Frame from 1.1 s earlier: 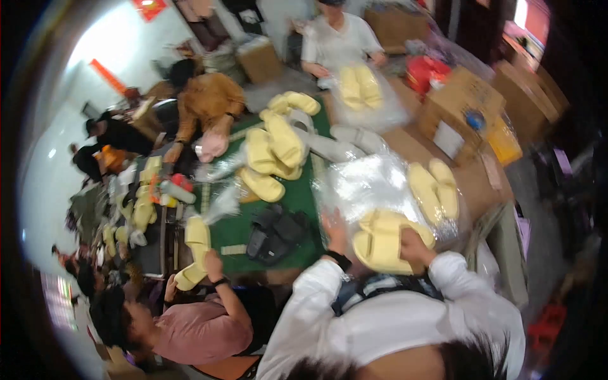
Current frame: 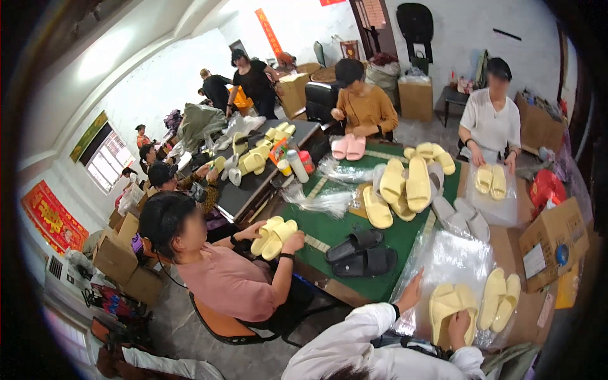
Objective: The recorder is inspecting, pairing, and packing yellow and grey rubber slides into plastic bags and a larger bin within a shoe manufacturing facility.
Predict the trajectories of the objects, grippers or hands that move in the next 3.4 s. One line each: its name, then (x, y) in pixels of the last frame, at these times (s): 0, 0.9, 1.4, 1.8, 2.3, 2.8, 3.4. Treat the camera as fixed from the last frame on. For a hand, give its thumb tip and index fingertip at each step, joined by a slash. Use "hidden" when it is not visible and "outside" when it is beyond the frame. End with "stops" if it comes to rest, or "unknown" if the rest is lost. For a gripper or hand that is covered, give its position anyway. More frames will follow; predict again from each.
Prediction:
pair of yellow rubber slides: (452, 311) (452, 307) (432, 310) (448, 306) (443, 298) (438, 288) (438, 285)
left hand: (417, 288)/(421, 266) (416, 284)/(408, 263) (412, 271)/(414, 266) (425, 285)/(423, 266) (429, 282)/(432, 268) (425, 279)/(427, 269) (415, 286)/(416, 284)
right hand: (455, 313)/(455, 316) (453, 314)/(454, 311) (436, 317)/(435, 308) (449, 311)/(449, 309) (449, 302)/(450, 298) (443, 296)/(445, 290) (436, 291)/(440, 290)

